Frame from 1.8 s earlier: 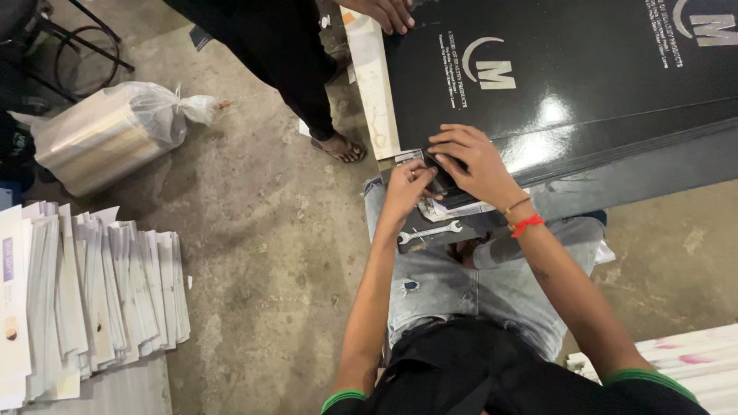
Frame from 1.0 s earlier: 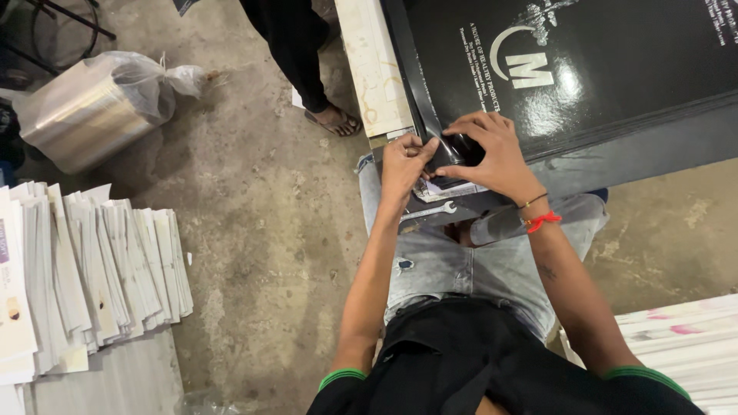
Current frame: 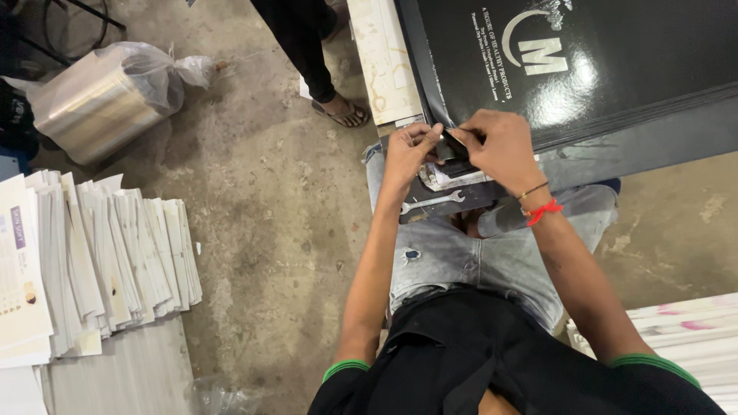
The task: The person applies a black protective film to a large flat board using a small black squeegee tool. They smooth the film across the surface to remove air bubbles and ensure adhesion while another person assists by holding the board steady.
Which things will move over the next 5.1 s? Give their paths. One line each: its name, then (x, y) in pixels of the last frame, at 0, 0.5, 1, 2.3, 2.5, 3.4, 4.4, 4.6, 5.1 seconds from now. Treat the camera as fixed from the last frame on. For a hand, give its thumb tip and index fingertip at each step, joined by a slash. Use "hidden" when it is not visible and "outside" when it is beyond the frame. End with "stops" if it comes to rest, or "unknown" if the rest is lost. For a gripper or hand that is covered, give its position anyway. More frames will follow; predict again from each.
small black hand tool: (475, 136) (482, 110) (430, 115) (440, 118) (442, 118) (485, 143) (546, 89) (522, 111) (475, 156)
glossy black printed sheet: hidden hidden hidden (574, 44) (566, 35) (590, 32) hidden hidden hidden
glossy black printed sheet: hidden hidden hidden hidden hidden (602, 100) (619, 65) (594, 65) (561, 54)
left hand: (438, 127)/(441, 140) (438, 131)/(442, 138) (434, 130)/(439, 131) (435, 133)/(438, 143) (433, 136)/(438, 141) (433, 140)/(406, 137) (446, 130)/(433, 142) (445, 132)/(432, 137) (421, 123)/(427, 136)
right hand: (455, 133)/(463, 133) (448, 99)/(463, 107) (410, 128)/(415, 112) (437, 93)/(435, 87) (432, 128)/(429, 112) (463, 139)/(471, 132) (525, 67)/(519, 57) (449, 123)/(429, 100) (455, 178)/(453, 142)

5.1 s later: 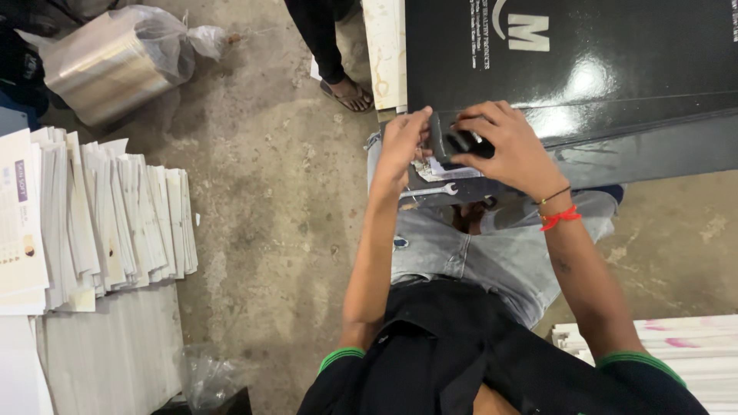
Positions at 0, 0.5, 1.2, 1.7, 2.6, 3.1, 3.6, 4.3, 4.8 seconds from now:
small black hand tool: (477, 144) (477, 129) (488, 134) (521, 127) (496, 106) (510, 128) (534, 122) (512, 128) (496, 132)
glossy black printed sheet: (565, 121) (570, 112) (583, 68) (583, 70) (587, 56) (583, 49) hidden hidden hidden
glossy black printed sheet: hidden hidden hidden hidden hidden (595, 110) (608, 73) (582, 53) (562, 51)
left hand: (427, 108)/(432, 122) (418, 101)/(433, 105) (466, 131)/(467, 131) (449, 111)/(467, 120) (464, 127)/(467, 128) (470, 119)/(468, 124) (457, 129)/(459, 136) (473, 132)/(467, 120) (471, 121)/(466, 118)
right hand: (455, 164)/(457, 128) (472, 145)/(462, 115) (466, 159)/(469, 117) (489, 125)/(497, 114) (474, 104)/(474, 86) (483, 147)/(491, 114) (508, 106)/(521, 115) (484, 101)/(472, 80) (484, 126)/(483, 113)

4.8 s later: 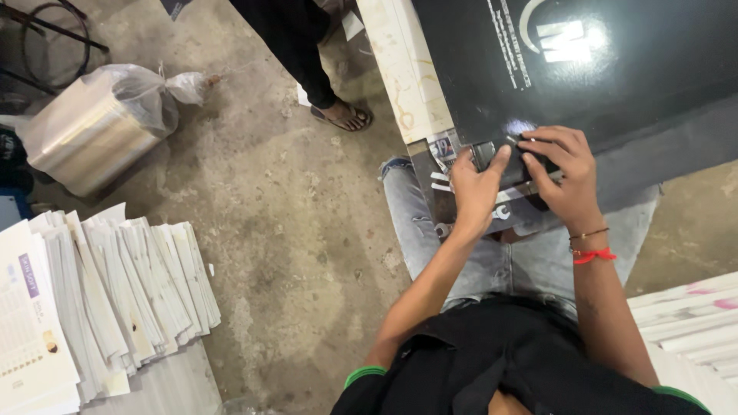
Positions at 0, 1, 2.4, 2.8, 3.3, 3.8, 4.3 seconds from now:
small black hand tool: (542, 161) (567, 172) (546, 170) (573, 162) (612, 135) (548, 173) (607, 136)
glossy black printed sheet: hidden (718, 163) outside outside outside outside hidden
glossy black printed sheet: hidden hidden (650, 123) (648, 122) (668, 101) (641, 92) (663, 48)
left hand: (506, 149)/(497, 144) (496, 170)/(494, 164) (507, 160)/(495, 158) (474, 149)/(482, 173) (491, 167)/(494, 159) (500, 162)/(497, 157) (497, 166)/(493, 153)
right hand: (525, 156)/(523, 143) (540, 157)/(544, 151) (526, 187)/(529, 155) (540, 149)/(541, 144) (585, 118)/(579, 113) (525, 188)/(532, 156) (582, 104)/(576, 105)

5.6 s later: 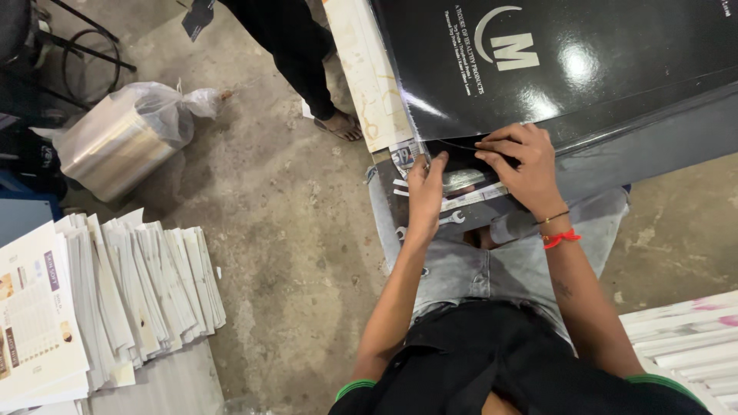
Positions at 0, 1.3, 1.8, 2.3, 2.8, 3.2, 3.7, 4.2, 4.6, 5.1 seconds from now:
small black hand tool: (507, 158) hidden (485, 163) (499, 162) (512, 155) (505, 156) (502, 160) (499, 163) (502, 159) (510, 158)
glossy black printed sheet: (582, 121) (579, 55) (554, 70) (554, 70) (554, 70) (554, 70) hidden hidden hidden hidden
glossy black printed sheet: hidden hidden hidden (578, 130) (579, 121) (582, 110) (579, 50) (561, 58) stops
left hand: (444, 153)/(443, 164) (451, 162)/(451, 155) (453, 161)/(451, 154) (454, 150)/(453, 153) (447, 154)/(449, 164) (452, 156)/(452, 159) (449, 162)/(449, 154) stops
right hand: (482, 155)/(480, 148) (487, 117)/(472, 104) (470, 168)/(468, 151) (478, 166)/(479, 145) (488, 144)/(493, 143) (493, 152)/(487, 142) (506, 116)/(486, 95) (478, 160)/(480, 150) (479, 167)/(483, 143) (484, 153)/(484, 146)

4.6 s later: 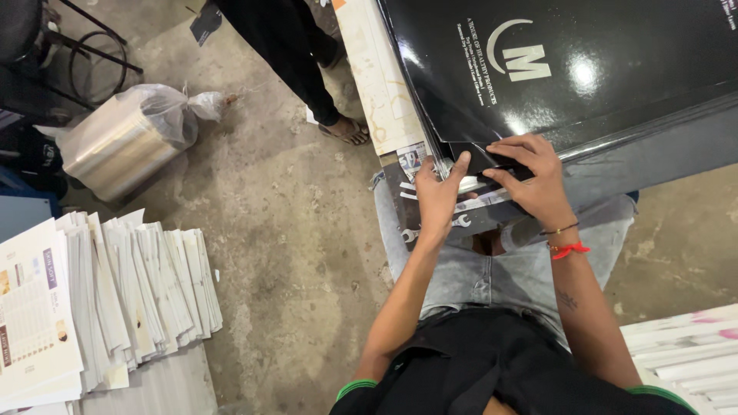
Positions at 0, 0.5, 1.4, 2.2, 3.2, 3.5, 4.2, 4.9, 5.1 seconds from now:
small black hand tool: (511, 166) (519, 165) (529, 154) (486, 151) (514, 157) (505, 154) (506, 123) (501, 167) (507, 169)
glossy black printed sheet: (582, 134) (586, 133) (594, 83) (574, 56) (574, 56) (574, 56) hidden hidden hidden
glossy black printed sheet: hidden hidden hidden (591, 127) (595, 124) (598, 115) (592, 62) (577, 67) (577, 67)
left hand: (464, 156)/(459, 156) (454, 162)/(456, 159) (455, 165)/(452, 167) (465, 164)/(458, 159) (459, 170)/(457, 166) (457, 169)/(459, 160) (457, 173)/(457, 155) (464, 166)/(457, 158) (465, 163)/(457, 156)
right hand: (487, 173)/(492, 150) (492, 160)/(493, 153) (507, 140)/(511, 139) (461, 146)/(463, 139) (488, 148)/(496, 142) (485, 155)/(487, 145) (482, 115)/(479, 107) (483, 169)/(485, 155) (483, 182)/(488, 152)

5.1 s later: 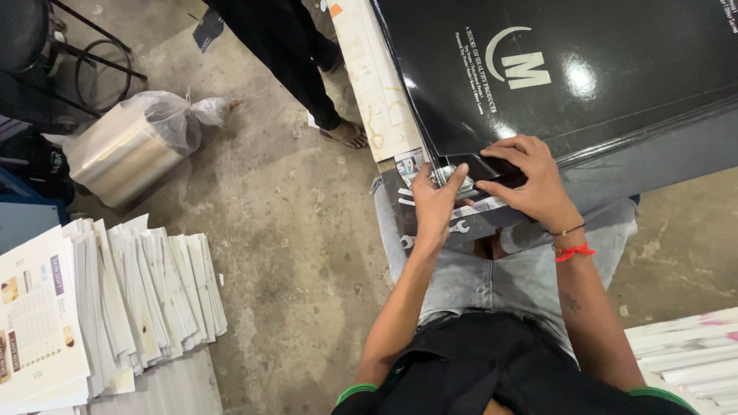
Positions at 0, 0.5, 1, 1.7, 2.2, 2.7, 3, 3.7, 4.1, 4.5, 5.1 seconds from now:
small black hand tool: (505, 172) (510, 174) (512, 171) (528, 152) (512, 153) (496, 154) (485, 154) (515, 166) (523, 157) (553, 122) (559, 120)
glossy black printed sheet: hidden hidden (597, 130) (585, 73) (594, 58) (567, 61) (561, 55) (561, 55) hidden hidden hidden
glossy black printed sheet: hidden hidden hidden hidden hidden hidden hidden (586, 118) (577, 79) (604, 68) (618, 60)
left hand: (463, 166)/(455, 159) (453, 159)/(456, 164) (453, 160)/(455, 171) (454, 164)/(453, 168) (456, 175)/(454, 167) (455, 175)/(454, 167) (460, 174)/(456, 169) (452, 155)/(455, 168) (452, 166)/(453, 169) stops
right hand: (481, 185)/(485, 155) (485, 173)/(487, 163) (487, 169)/(487, 165) (505, 134)/(504, 127) (555, 86)/(556, 103) (450, 151)/(441, 141) (468, 147)/(458, 137) (489, 166)/(491, 152) (497, 151)/(502, 144) (526, 100)/(522, 88) (539, 84)/(535, 72)

